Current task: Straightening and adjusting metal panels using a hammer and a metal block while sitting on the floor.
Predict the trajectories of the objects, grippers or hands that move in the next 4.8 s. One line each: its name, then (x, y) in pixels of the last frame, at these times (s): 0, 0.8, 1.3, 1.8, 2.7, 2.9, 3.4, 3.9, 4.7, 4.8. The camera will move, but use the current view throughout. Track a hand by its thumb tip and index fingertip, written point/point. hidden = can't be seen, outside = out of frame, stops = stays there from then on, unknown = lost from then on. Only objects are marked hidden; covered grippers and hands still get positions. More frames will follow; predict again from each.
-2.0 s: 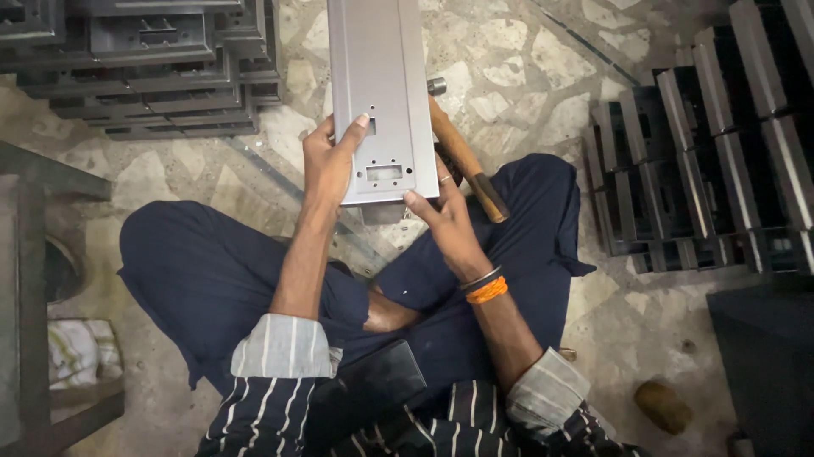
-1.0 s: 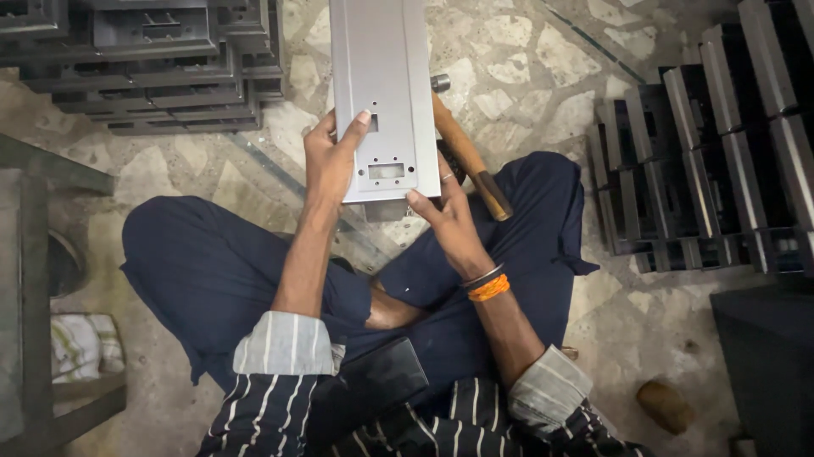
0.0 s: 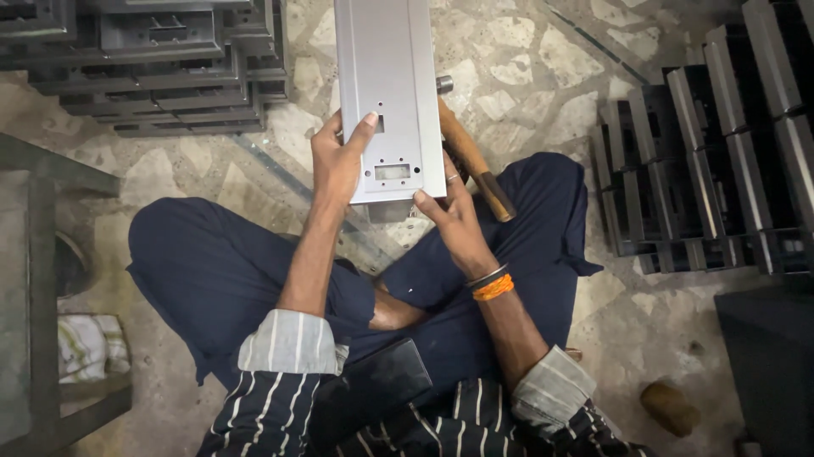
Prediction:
silver metal panel with cutouts: (388, 84) (388, 82) (386, 73) (382, 73) (391, 68) stops
wooden-handled hammer: (468, 151) (468, 151) (459, 135) (481, 91) (451, 214) (460, 208) (468, 205) (666, 183) (455, 204) (498, 166)
left hand: (371, 116)/(368, 107) (373, 117)/(369, 107) (374, 118)/(365, 102) (372, 114)/(367, 102) (380, 113)/(375, 97) stops
right hand: (415, 195)/(436, 150) (414, 194)/(435, 149) (456, 141)/(470, 123) (487, 119)/(495, 105) (452, 253)/(479, 236) (453, 247)/(480, 232) (452, 246)/(480, 230) (560, 219)/(574, 202) (444, 241)/(473, 236) (481, 208)/(505, 192)

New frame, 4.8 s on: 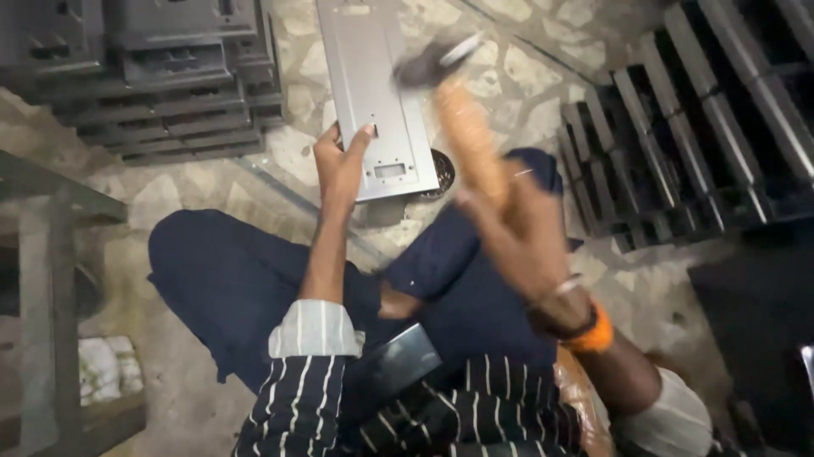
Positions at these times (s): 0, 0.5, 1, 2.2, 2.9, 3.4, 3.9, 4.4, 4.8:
silver metal panel with cutouts: (374, 89) (376, 90) (375, 98) (366, 66) (330, 92) stops
wooden-handled hammer: (473, 146) (434, 172) (435, 206) (468, 112) stops
left hand: (371, 125)/(367, 116) (371, 130)/(367, 121) (371, 129)/(366, 121) (329, 125)/(353, 119) (328, 157)/(361, 151) (330, 153)/(362, 158) (331, 155)/(364, 158) (331, 157)/(363, 158) (339, 161)/(363, 161)
right hand: (465, 190)/(486, 176) (432, 217)/(458, 204) (441, 237)/(467, 229) (408, 120)/(409, 110) (439, 172)/(434, 158) (434, 177)/(429, 173) (433, 170)/(426, 163) (411, 170)/(413, 163) (397, 178)/(400, 167)

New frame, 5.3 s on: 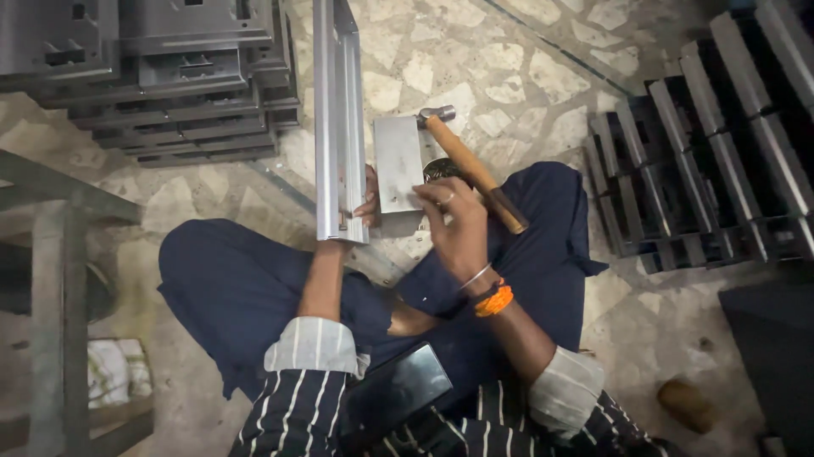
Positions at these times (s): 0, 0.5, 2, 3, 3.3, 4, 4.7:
silver metal panel with cutouts: (340, 114) (343, 112) (390, 113) (393, 118) (393, 117) (389, 118) (387, 123)
left hand: (337, 171)/(370, 176) (340, 167)/(374, 172) (373, 155)/(375, 150) (376, 159)/(373, 148) (377, 159)/(374, 147) (374, 161)/(370, 148) (374, 161)/(371, 154)
right hand: (424, 202)/(419, 190) (419, 201)/(419, 178) (430, 225)/(438, 203) (432, 225)/(437, 206) (431, 226)/(436, 206) (432, 225)/(437, 205) (459, 168)/(467, 148)

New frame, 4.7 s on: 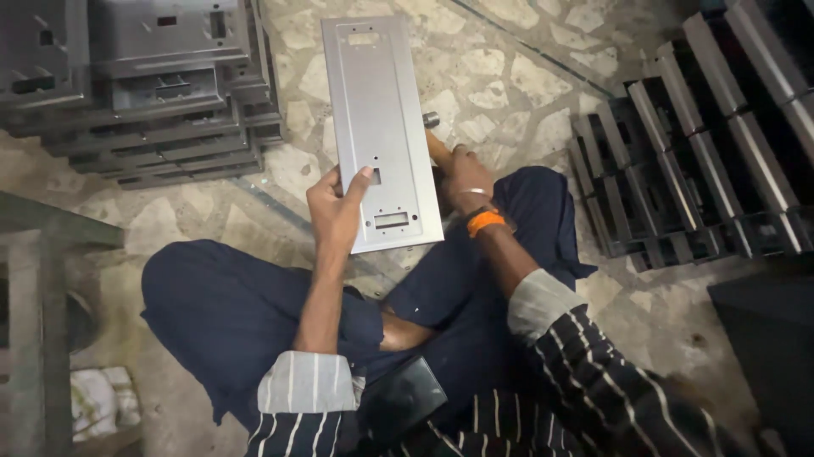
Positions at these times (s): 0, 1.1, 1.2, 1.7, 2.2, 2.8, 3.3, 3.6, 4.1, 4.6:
wooden-handled hammer: (450, 163) (450, 239) (453, 239) (426, 236) (449, 233) (611, 155) (534, 153) (450, 234) (618, 155) (616, 127)
right hand: (452, 172)/(458, 151) (447, 276)/(474, 260) (446, 269)/(471, 258) (424, 267)/(452, 254) (443, 262)/(466, 247) (526, 213)/(551, 194) (503, 214)/(523, 193) (453, 264)/(470, 250) (535, 227)/(540, 212) (515, 202)/(529, 189)

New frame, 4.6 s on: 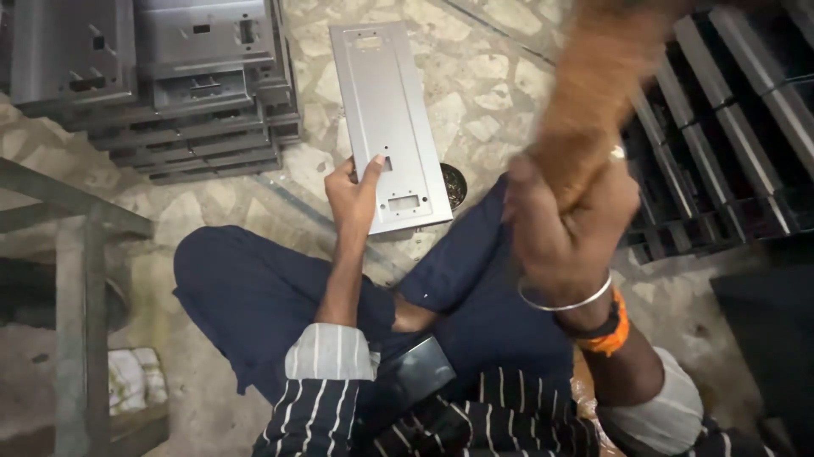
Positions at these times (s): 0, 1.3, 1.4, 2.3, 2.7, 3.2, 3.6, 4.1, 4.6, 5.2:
silver metal panel with cutouts: (385, 124) (379, 108) (381, 104) (318, 114) (314, 124) (312, 124) (311, 123) (314, 127) stops
wooden-handled hammer: (595, 95) (490, 150) stops
left hand: (378, 159)/(373, 155) (360, 144)/(363, 146) (356, 150)/(365, 160) (326, 165)/(364, 144) stops
right hand: (504, 165)/(518, 156) (438, 130)/(428, 133) (422, 144)/(421, 133) (444, 191)/(437, 180) (433, 180)/(437, 174) (435, 166)/(433, 163) (419, 178)/(408, 178) (401, 195)/(399, 188) (386, 206)/(386, 201) (411, 189)/(411, 181)

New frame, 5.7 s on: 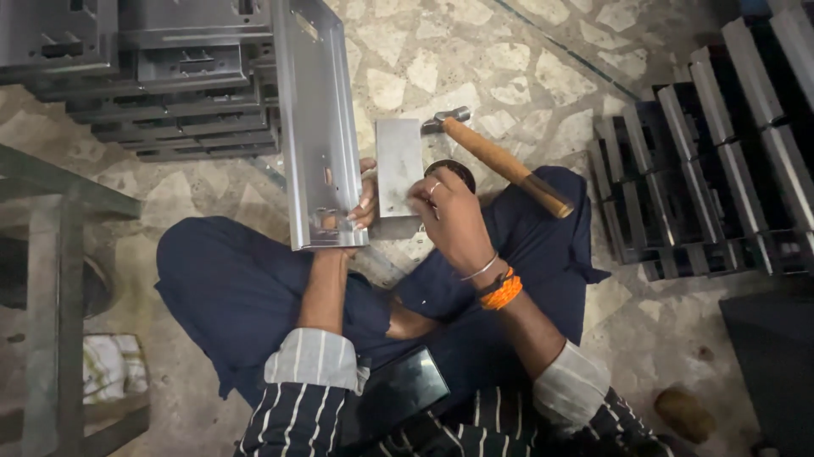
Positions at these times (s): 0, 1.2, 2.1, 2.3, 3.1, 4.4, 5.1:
silver metal panel with cutouts: (318, 122) (399, 122) (399, 129) (399, 128) (396, 130) (384, 137) (388, 144)
wooden-handled hammer: (501, 161) (501, 161) (501, 161) (501, 161) (501, 161) (501, 161) (482, 149)
left hand: (327, 165)/(373, 163) (360, 171)/(366, 153) (359, 166)/(363, 161) (361, 164)/(360, 150) (360, 161)/(364, 151) (358, 168)/(361, 157) (358, 173)/(358, 161)
right hand: (413, 204)/(414, 194) (434, 201)/(439, 180) (438, 198)/(438, 180) (441, 197)/(440, 177) (439, 192)/(437, 176) (432, 187)/(426, 177) (463, 145)/(468, 137)

